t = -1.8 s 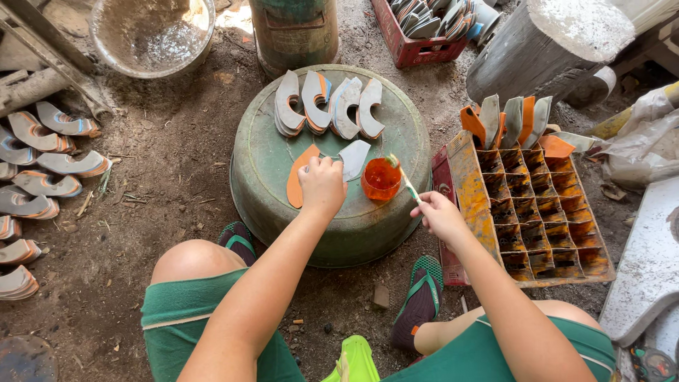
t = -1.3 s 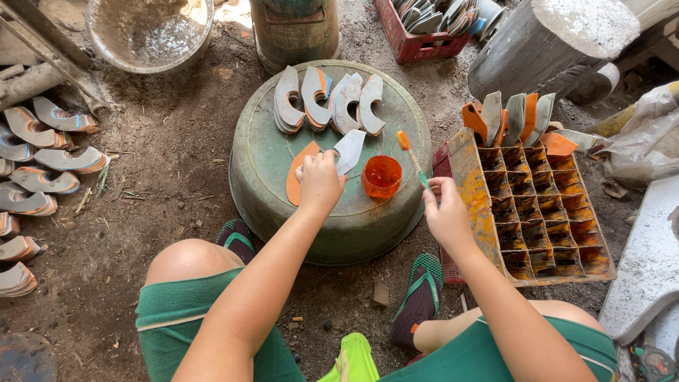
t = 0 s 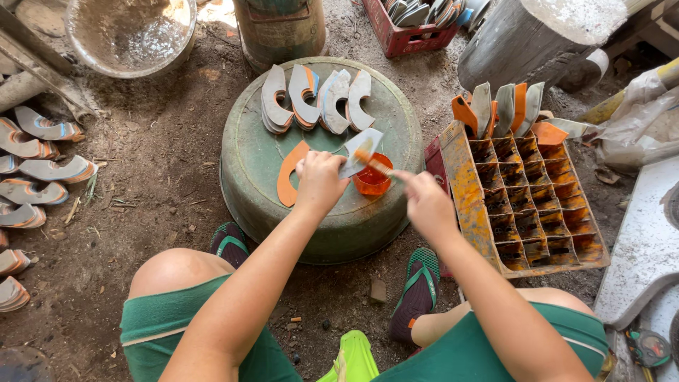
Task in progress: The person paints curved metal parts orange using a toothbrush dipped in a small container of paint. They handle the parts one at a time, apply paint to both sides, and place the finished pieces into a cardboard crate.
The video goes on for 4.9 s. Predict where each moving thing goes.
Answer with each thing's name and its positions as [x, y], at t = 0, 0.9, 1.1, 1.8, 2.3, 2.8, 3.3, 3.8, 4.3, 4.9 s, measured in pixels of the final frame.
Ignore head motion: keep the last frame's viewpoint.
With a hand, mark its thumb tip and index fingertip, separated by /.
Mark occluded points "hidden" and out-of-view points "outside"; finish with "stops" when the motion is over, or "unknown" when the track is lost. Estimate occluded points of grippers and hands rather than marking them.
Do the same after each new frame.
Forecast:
green and white toothbrush: [386, 171] [380, 171] [387, 166] [388, 171] [415, 150] [372, 179] [399, 155] [392, 160] [397, 156] [428, 142]
gray curved flat part: [352, 159] [357, 163] [364, 168] [356, 155] [358, 153] [347, 149] [360, 157] [357, 155] [356, 153] [359, 146]
left hand: [347, 181]/[345, 164] [348, 185]/[348, 166] [352, 187]/[355, 170] [350, 179]/[347, 159] [351, 178]/[348, 154] [344, 173]/[327, 147] [353, 182]/[344, 156] [351, 179]/[341, 157] [349, 177]/[342, 158] [355, 164]/[346, 154]
right hand: [409, 190]/[399, 173] [405, 191]/[396, 173] [406, 187]/[396, 169] [411, 186]/[404, 169] [421, 171]/[417, 155] [395, 191]/[389, 179] [410, 174]/[405, 163] [411, 176]/[406, 164] [416, 176]/[409, 164] [431, 162]/[431, 149]

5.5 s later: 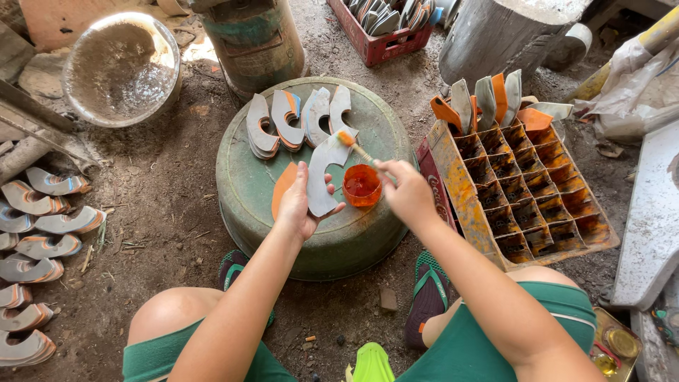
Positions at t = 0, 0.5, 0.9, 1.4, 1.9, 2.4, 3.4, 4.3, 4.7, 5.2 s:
green and white toothbrush: [369, 158] [374, 187] [375, 185] [394, 173] [373, 173] [367, 174] [362, 173] [373, 162] [362, 162] [339, 177]
left hand: [299, 164]/[321, 170] [293, 165]/[316, 176] [306, 170]/[319, 174] [300, 173]/[315, 163] [308, 172]/[321, 161] [313, 174]/[324, 164] [307, 171]/[318, 162] [304, 168]/[314, 160] stops
right hand: [377, 181]/[373, 170] [387, 186]/[385, 186] [386, 190]/[389, 188] [412, 186]/[408, 185] [387, 187]/[384, 176] [382, 187]/[379, 178] [381, 182]/[380, 174] [380, 178]/[378, 167] [370, 180]/[368, 170] [363, 189]/[356, 179]

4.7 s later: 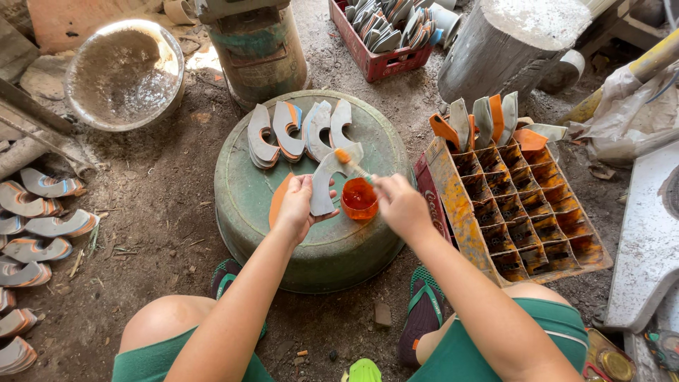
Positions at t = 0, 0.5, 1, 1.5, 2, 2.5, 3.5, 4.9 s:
green and white toothbrush: [365, 175] [342, 188] [361, 177] [392, 155] [389, 160] [382, 166] [379, 167] [376, 157]
gray curved flat part: [324, 174] [326, 170] [320, 165] [322, 167] [315, 166] [312, 163] [327, 156] [352, 204]
left hand: [307, 176]/[317, 178] [304, 176]/[315, 178] [300, 174]/[309, 173] [305, 173]/[315, 171] [295, 172]/[307, 170] [291, 169]/[303, 168] [326, 173]/[325, 162] [322, 229]/[338, 176]
right hand: [372, 193]/[370, 183] [365, 201]/[358, 191] [378, 193]/[374, 182] [399, 172]/[399, 161] [398, 174]/[397, 163] [390, 181]/[389, 169] [361, 184]/[360, 188] [374, 196]/[380, 158]

